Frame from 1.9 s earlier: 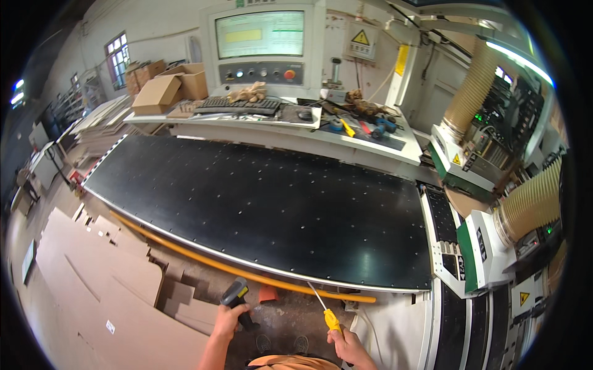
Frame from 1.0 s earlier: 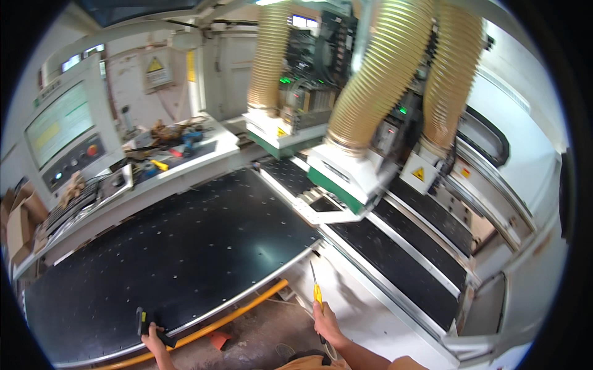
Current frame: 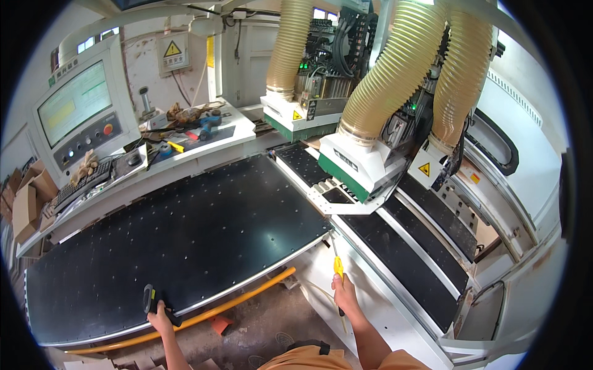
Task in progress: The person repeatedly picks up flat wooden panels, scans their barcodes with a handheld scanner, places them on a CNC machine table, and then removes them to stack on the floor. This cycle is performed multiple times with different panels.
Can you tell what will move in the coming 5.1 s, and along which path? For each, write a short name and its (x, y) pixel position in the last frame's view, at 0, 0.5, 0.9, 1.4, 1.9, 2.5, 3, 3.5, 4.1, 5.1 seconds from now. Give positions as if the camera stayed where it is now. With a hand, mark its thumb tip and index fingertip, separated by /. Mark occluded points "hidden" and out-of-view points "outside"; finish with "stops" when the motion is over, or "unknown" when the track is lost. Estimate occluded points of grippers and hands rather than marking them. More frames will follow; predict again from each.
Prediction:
yellow air blow gun: (338, 267) (333, 266) (353, 259) (353, 259) (365, 257) (360, 256) (355, 257) (351, 259) (342, 259) (340, 254)
right hand: (337, 275)/(335, 283) (332, 273)/(329, 284) (347, 266)/(344, 273) (350, 265)/(343, 273) (361, 263)/(352, 270) (357, 263)/(348, 269) (353, 263)/(345, 270) (348, 265)/(341, 274) (338, 266)/(338, 274) (336, 262)/(335, 271)

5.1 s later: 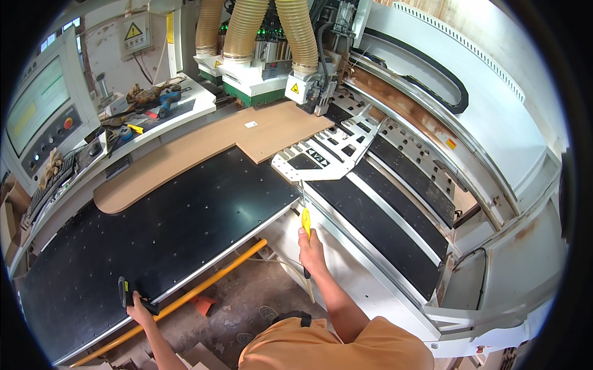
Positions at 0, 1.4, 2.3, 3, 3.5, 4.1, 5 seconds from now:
yellow air blow gun: (306, 221) (304, 221) (323, 220) (363, 229) (334, 222) (329, 223) (326, 221)
right hand: (301, 230)/(303, 240) (300, 230)/(302, 240) (317, 226)/(314, 236) (356, 228)/(345, 233) (333, 226)/(324, 232) (329, 227)/(319, 233) (325, 226)/(315, 232)

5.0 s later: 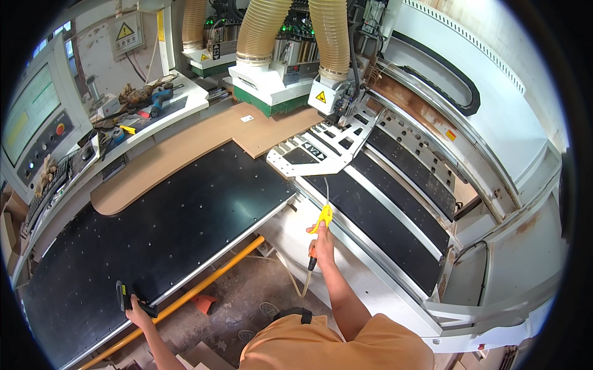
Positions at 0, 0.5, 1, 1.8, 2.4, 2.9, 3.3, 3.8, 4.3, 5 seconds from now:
black handheld barcode scanner: (126, 297) (126, 298) (126, 298) (127, 297) (128, 298) (129, 299) (129, 307) (129, 313) (130, 312) (130, 307)
yellow air blow gun: (324, 217) (324, 219) (326, 219) (328, 219) (326, 217) (311, 199) (295, 165) (294, 159) (292, 158) (280, 201)
left hand: (131, 295)/(134, 296) (132, 295)/(134, 297) (132, 295)/(134, 297) (132, 295)/(135, 297) (132, 295)/(136, 299) (135, 297)/(138, 299) (134, 302)/(136, 304) (131, 308)/(135, 311) (132, 309)/(136, 312) (134, 305)/(139, 308)
right hand: (324, 222)/(314, 229) (323, 224)/(314, 231) (325, 223)/(316, 230) (326, 224)/(318, 232) (323, 222)/(315, 232) (307, 204)/(301, 215) (290, 169)/(289, 180) (289, 161)/(288, 172) (289, 161)/(287, 173) (281, 205)/(277, 221)

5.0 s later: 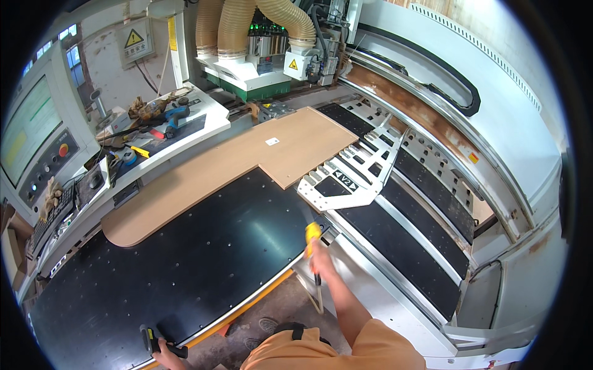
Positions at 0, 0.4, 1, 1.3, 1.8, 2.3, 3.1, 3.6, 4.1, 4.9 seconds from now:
black handheld barcode scanner: (153, 340) (153, 340) (167, 320) (173, 267) (180, 266) (210, 325) outside outside outside outside
yellow air blow gun: (312, 235) (328, 239) (273, 297) (272, 299) (272, 299) (272, 299) hidden hidden hidden hidden
L-shaped wooden panel with rounded end: (247, 154) (247, 154) (247, 154) (149, 228) (146, 227) (172, 270) (190, 324) (189, 327) outside outside
left hand: (157, 338)/(162, 340) (158, 337)/(161, 338) (174, 320)/(171, 319) (181, 278)/(171, 276) (187, 278)/(176, 281) (219, 336)/(206, 336) outside outside outside outside
right hand: (314, 240)/(308, 256) (324, 243)/(317, 250) (275, 290)/(275, 290) (275, 306)/(275, 302) (270, 203)/(272, 194) (287, 227)/(293, 212) (292, 255)/(300, 234) (265, 271)/(271, 258) (214, 316)/(220, 312) unknown

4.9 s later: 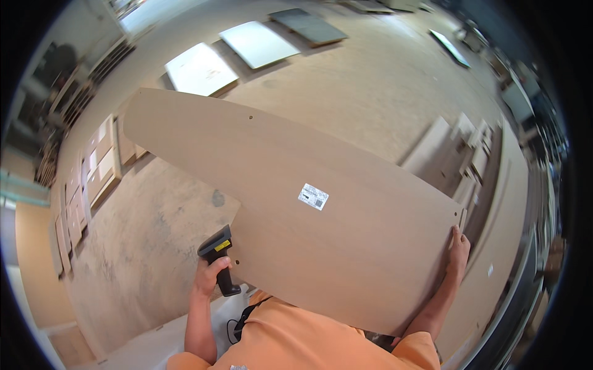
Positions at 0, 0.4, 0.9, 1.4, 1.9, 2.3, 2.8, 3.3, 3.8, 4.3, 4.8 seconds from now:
black handheld barcode scanner: (218, 252) (150, 240) (120, 214) (99, 169) (101, 132) (123, 98) (140, 87) (143, 92) (144, 104) (149, 113) (155, 98)
L-shaped wooden panel with rounded end: (287, 199) (191, 178) (163, 178) (139, 145) (133, 119) (142, 92) (137, 87) (135, 97) (138, 116) (148, 131) (145, 139)
left hand: (226, 258)/(227, 253) (153, 242)/(156, 240) (121, 212)/(125, 214) (101, 168)/(103, 171) (103, 128)/(105, 131) (124, 93)/(127, 97) (140, 81)/(143, 86) (143, 87)/(146, 89) (144, 100)/(145, 104) (151, 109)/(152, 112) (156, 94)/(158, 97)
right hand: (456, 225)/(451, 236) (328, 115)/(341, 128) (255, 109)/(275, 117) (205, 83)/(219, 89) (184, 53)/(195, 55) (175, 33)/(184, 32) (142, 39)/(149, 35) (123, 60)/(127, 57) (126, 79)/(130, 77) (134, 97)/(137, 96) (167, 71)/(168, 68)

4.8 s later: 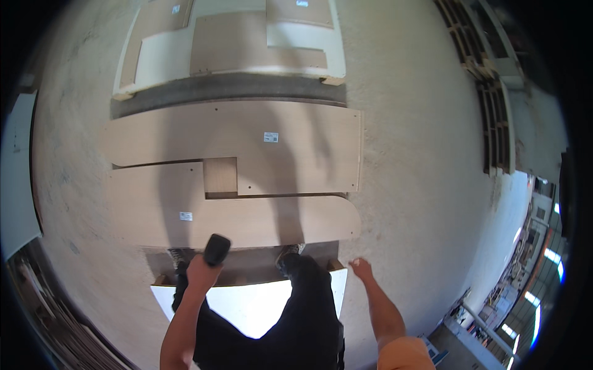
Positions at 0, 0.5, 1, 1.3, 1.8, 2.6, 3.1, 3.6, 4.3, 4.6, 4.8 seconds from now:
black handheld barcode scanner: (216, 252) (77, 304) (64, 324) (80, 358) (48, 341) hidden hidden hidden hidden hidden hidden
left hand: (220, 264)/(209, 263) (85, 318)/(88, 319) (67, 330)/(74, 333) (78, 357)/(82, 358) (47, 340)/(50, 340) unknown
right hand: (347, 261)/(354, 264) (282, 308)/(288, 309) (115, 240)/(122, 240) (47, 258)/(48, 255) (39, 273)/(41, 270) unknown

